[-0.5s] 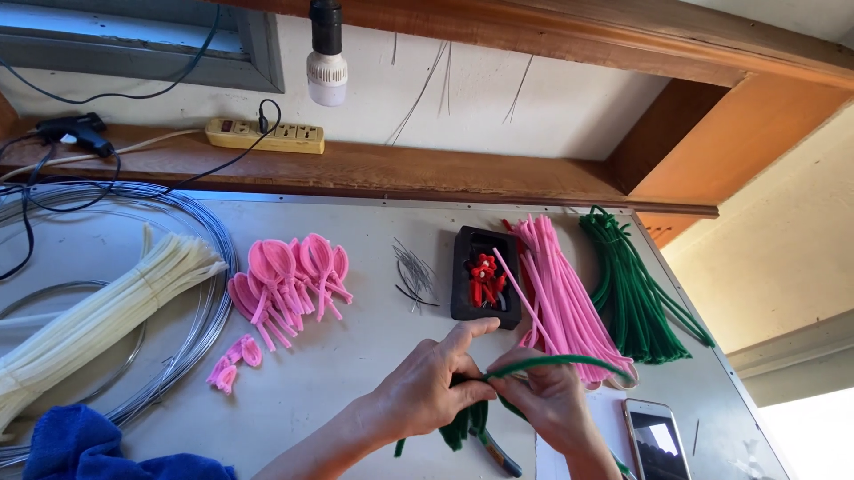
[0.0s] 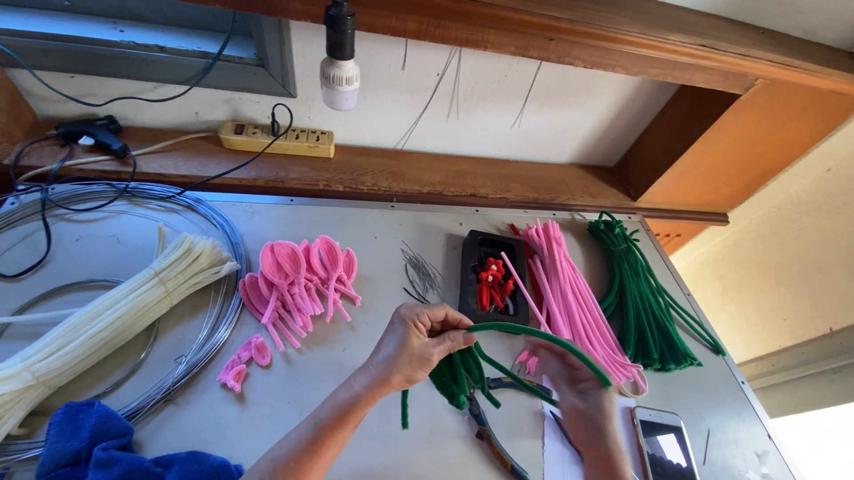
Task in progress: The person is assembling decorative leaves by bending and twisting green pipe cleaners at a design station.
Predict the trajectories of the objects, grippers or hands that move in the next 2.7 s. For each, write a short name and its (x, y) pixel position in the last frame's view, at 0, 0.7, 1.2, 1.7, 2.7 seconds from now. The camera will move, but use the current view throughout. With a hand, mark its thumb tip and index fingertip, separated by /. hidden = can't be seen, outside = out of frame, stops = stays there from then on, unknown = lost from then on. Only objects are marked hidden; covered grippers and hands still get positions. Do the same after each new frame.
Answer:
green pipe cleaner leaf with long ends: (483, 336) (480, 369) (478, 362) (476, 348) (472, 343)
left hand: (476, 339)/(475, 334) (487, 367)/(482, 365) (478, 362)/(476, 359) (484, 358)/(484, 298) (475, 331)/(474, 319)
right hand: (542, 361)/(536, 340) (486, 398)/(478, 385) (470, 397)/(466, 392) (480, 378)/(467, 387) (490, 396)/(492, 381)

